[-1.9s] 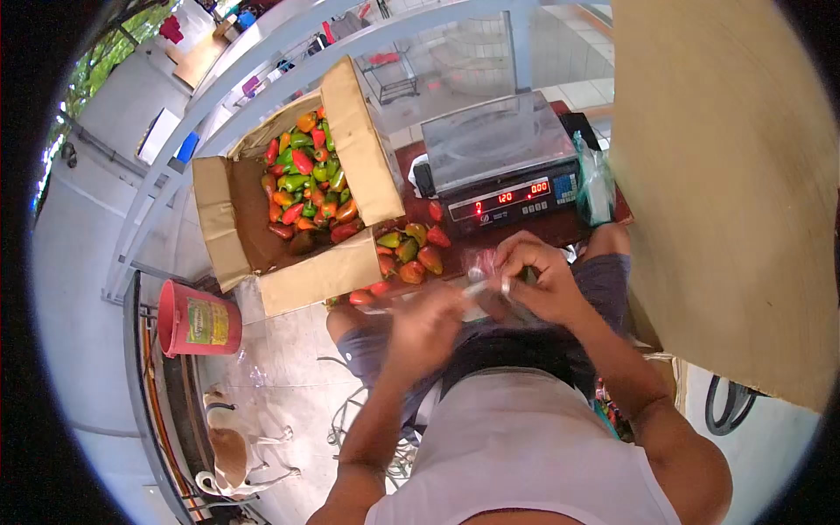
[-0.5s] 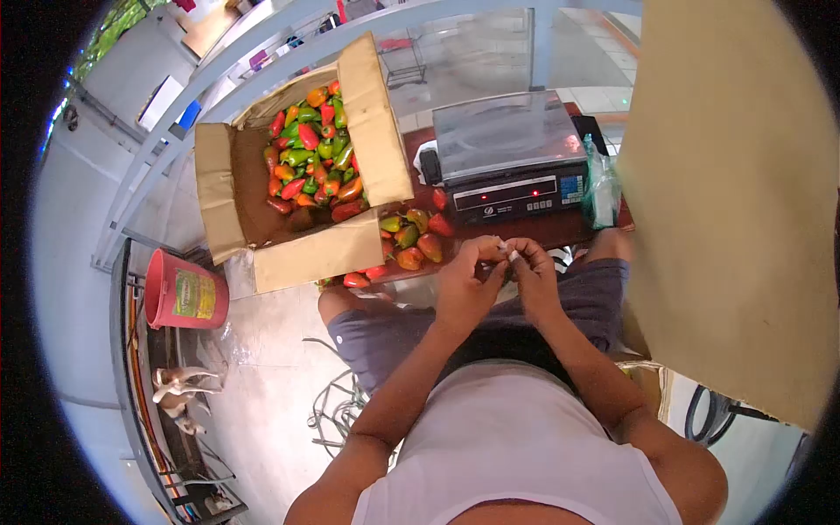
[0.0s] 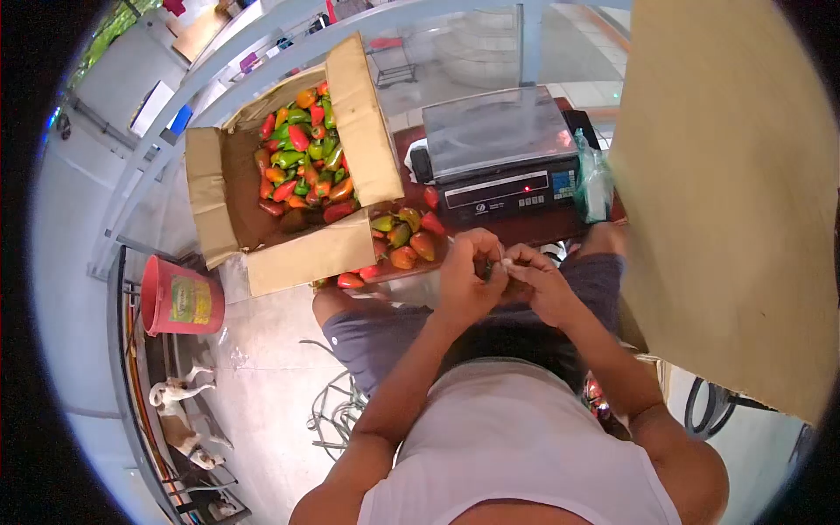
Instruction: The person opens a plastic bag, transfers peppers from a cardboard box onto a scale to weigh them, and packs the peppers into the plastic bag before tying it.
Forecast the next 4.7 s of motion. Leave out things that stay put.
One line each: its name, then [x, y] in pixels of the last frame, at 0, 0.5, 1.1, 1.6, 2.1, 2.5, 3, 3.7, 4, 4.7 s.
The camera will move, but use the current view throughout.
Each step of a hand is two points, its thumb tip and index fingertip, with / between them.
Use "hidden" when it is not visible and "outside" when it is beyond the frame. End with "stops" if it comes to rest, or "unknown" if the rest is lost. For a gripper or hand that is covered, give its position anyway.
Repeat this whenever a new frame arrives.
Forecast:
clear bag of peppers: [505, 282] [543, 279] [609, 404] [611, 383] hidden hidden hidden hidden hidden hidden
clear plastic bag: hidden hidden hidden hidden hidden [602, 195] [521, 212] [475, 252] [487, 246] [495, 276]
clear plastic bag: hidden hidden hidden hidden hidden hidden [519, 173] [394, 228] [385, 241] [385, 241]
left hand: [502, 267]/[494, 246] [528, 260]/[543, 241] [417, 270]/[416, 237] [579, 209]/[585, 200] [592, 200]/[584, 199] [600, 184]/[597, 186] [476, 184]/[483, 189] [341, 268]/[351, 255] [413, 280]/[390, 264] [435, 263]/[422, 234]
right hand: [511, 261]/[507, 263] [570, 292]/[572, 272] [622, 400]/[609, 397] [626, 367]/[628, 363] [619, 248]/[624, 237] [599, 207]/[598, 185] [576, 221]/[603, 180] [509, 262]/[513, 232] [511, 245]/[525, 225] [500, 262]/[493, 270]

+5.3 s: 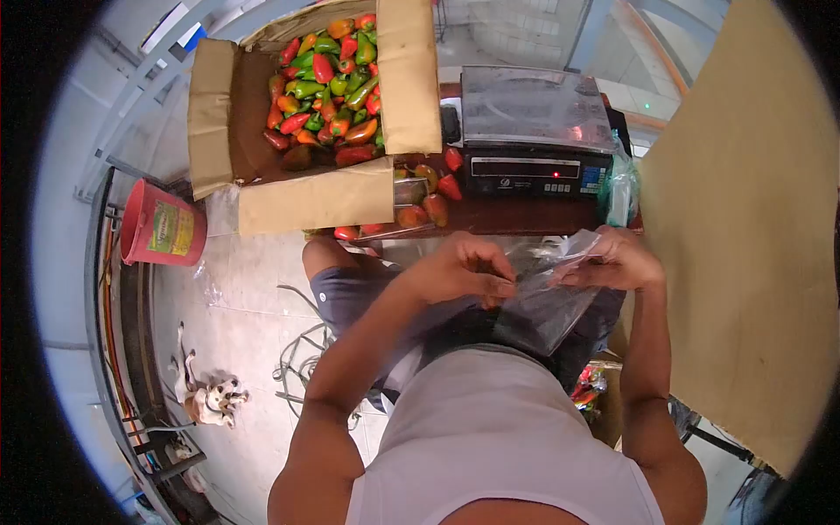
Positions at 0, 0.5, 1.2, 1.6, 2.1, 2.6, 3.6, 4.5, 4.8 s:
clear plastic bag: [549, 295] [552, 282] [546, 279] [520, 259] [495, 238] [504, 249] [505, 247] [542, 228] [532, 230]
left hand: [505, 296]/[514, 285] [517, 280]/[510, 297] [516, 292]/[508, 304] [512, 285]/[516, 285] [518, 288]/[509, 289] [482, 261]/[479, 257] [482, 247]/[477, 233] [359, 138]/[354, 114] [372, 138]/[353, 115]
right hand: [567, 282]/[555, 274] [572, 276]/[559, 264] [571, 272]/[560, 262] [581, 218]/[591, 194] [525, 283]/[524, 281] [543, 255]/[541, 252] [531, 272]/[525, 248] [560, 231]/[559, 222] [557, 238]/[553, 226]

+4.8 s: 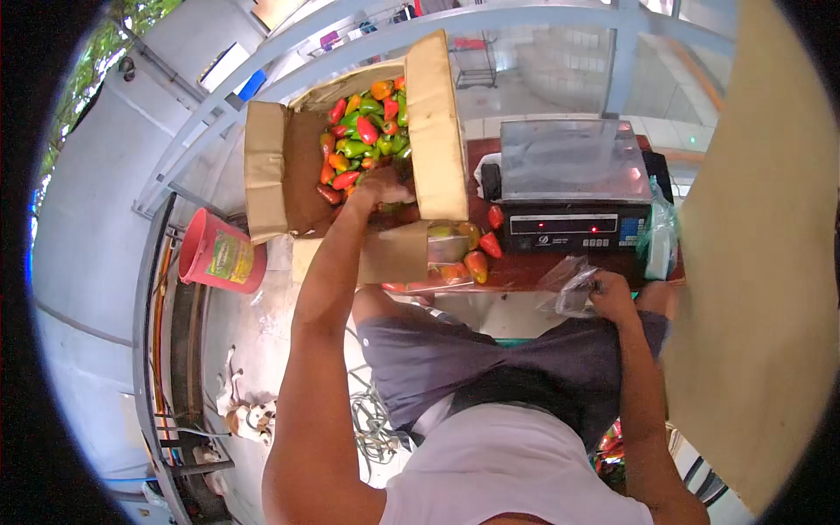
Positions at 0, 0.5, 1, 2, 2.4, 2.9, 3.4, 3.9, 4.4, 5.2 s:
clear plastic bag: [568, 286] [568, 282] [566, 284] [575, 268] [575, 270] [574, 272] [572, 276] [579, 271] [574, 273] [570, 274]
large red-orange pepper: hidden hidden [373, 114] [582, 182] stops
handful of small orange-green peppers: hidden [381, 198] [350, 132] [579, 152] [577, 154] [574, 151] [560, 152] stops
left hand: [413, 199]/[397, 175] [391, 211]/[386, 184] [388, 149]/[376, 110] [583, 153]/[583, 130] [582, 150]/[576, 131] [583, 141]/[575, 120] [578, 127]/[567, 119] [416, 118]/[420, 102] [372, 176]/[358, 172] [366, 139]/[357, 126]
right hand: [593, 293]/[590, 281] [588, 291]/[587, 279] [589, 292]/[587, 281] [586, 280]/[586, 260] [582, 285]/[582, 265] [586, 287]/[585, 265] [584, 290]/[580, 270] [593, 281]/[588, 266] [590, 282]/[586, 270] [584, 289]/[581, 268]

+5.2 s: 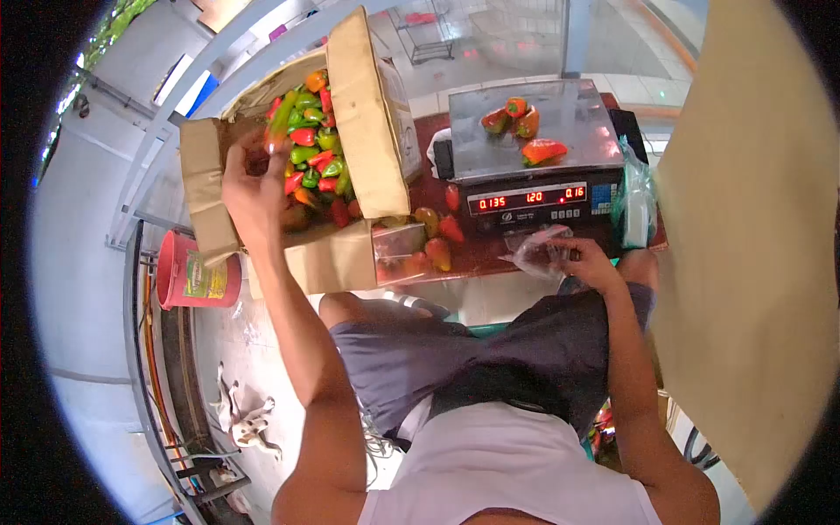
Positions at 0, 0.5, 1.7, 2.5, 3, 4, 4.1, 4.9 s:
clear plastic bag: [539, 252] [539, 252] [557, 243] [557, 239] [545, 243] [534, 241] [534, 244] [492, 357]
large red-orange pepper: [543, 151] [543, 151] [543, 151] [545, 244] [544, 250] hidden hidden hidden
handful of small orange-green peppers: [513, 118] [513, 118] [513, 118] [513, 118] [522, 123] [531, 241] hidden hidden
slim green pepper: [281, 118] [502, 148] [552, 247] hidden hidden hidden hidden hidden
left hand: [285, 146]/[275, 133] [498, 163]/[482, 149] [544, 253]/[543, 240] [547, 245]/[545, 231] [532, 138]/[528, 108] [505, 244]/[516, 222] [496, 250]/[511, 223] [548, 246]/[542, 235]
right hand: [557, 267]/[551, 244] [566, 270]/[551, 251] [559, 262]/[562, 224] [563, 258]/[568, 221] [562, 259]/[569, 219] [556, 235]/[561, 208] [554, 233]/[555, 210] [470, 401]/[451, 378]

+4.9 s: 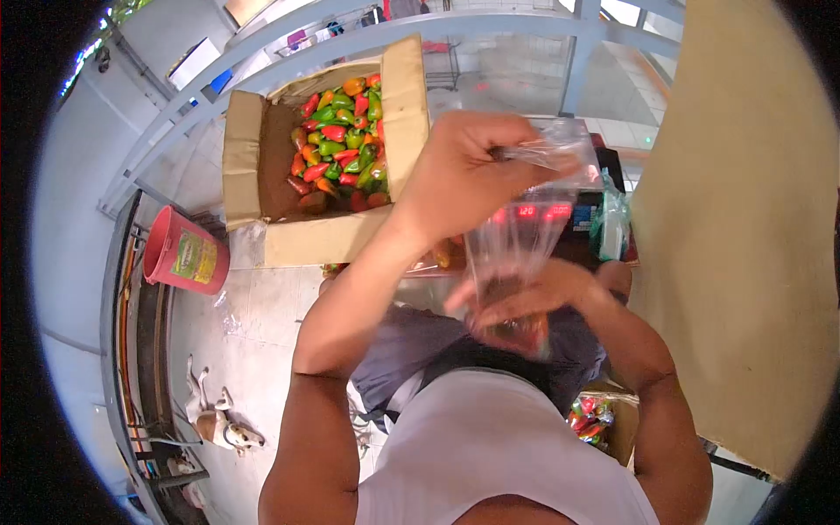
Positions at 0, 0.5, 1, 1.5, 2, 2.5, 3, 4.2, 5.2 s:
clear plastic bag: [512, 269] [503, 394] [543, 236] [494, 238] [544, 290] [522, 337] [522, 282] [554, 317] hidden
clear plastic bag: [412, 242] [412, 242] [412, 242] [412, 242] [412, 242] [412, 242] [412, 242] [412, 242] [488, 285]
large red-orange pepper: hidden hidden [519, 234] [484, 218] [560, 272] hidden hidden hidden hidden
left hand: [553, 177]/[550, 173] [491, 353]/[480, 336] [570, 384]/[579, 388] [520, 335]/[528, 324] [495, 301]/[501, 302] [508, 295]/[512, 284] [530, 275]/[528, 266] [540, 315]/[542, 292] [476, 270]/[485, 261]
right hand: [485, 325]/[466, 316] [493, 383]/[478, 372] [563, 263]/[573, 245] [542, 252]/[544, 258] [539, 263]/[539, 264] [515, 309]/[502, 254] [538, 270]/[533, 263] [564, 341]/[566, 337] [559, 303]/[592, 251]

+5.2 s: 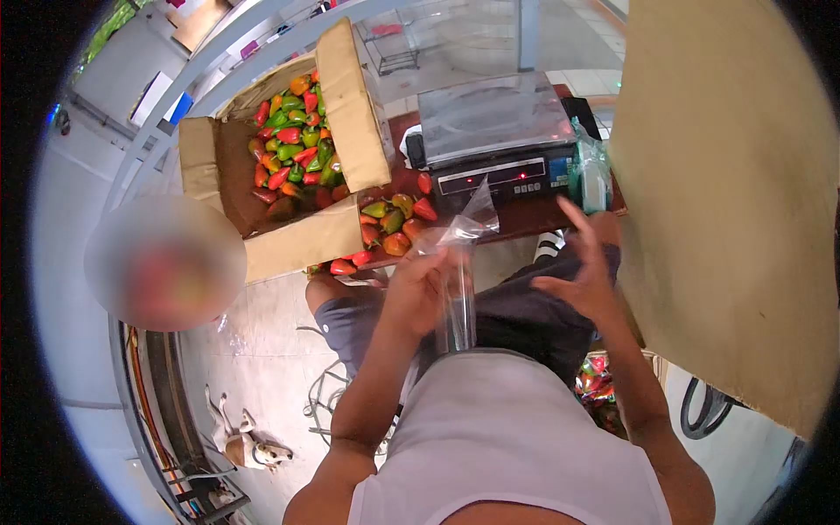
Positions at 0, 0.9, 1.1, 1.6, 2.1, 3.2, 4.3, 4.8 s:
clear plastic bag: [457, 262] [481, 273] [482, 276] [474, 266] [464, 271] [482, 261] [471, 276] [491, 246]
left hand: [441, 249]/[450, 237] [445, 292]/[448, 298] [452, 291]/[455, 304] [462, 303]/[455, 306] [451, 273]/[440, 280] [455, 280]/[457, 269] [448, 276]/[455, 269] [431, 286]/[442, 265]
right hand: [538, 270]/[566, 207] [492, 226]/[493, 217] [497, 227]/[498, 215] [505, 221]/[514, 203] [501, 264]/[494, 267] [516, 256]/[519, 254] [490, 268]/[484, 253] [527, 241]/[514, 230]

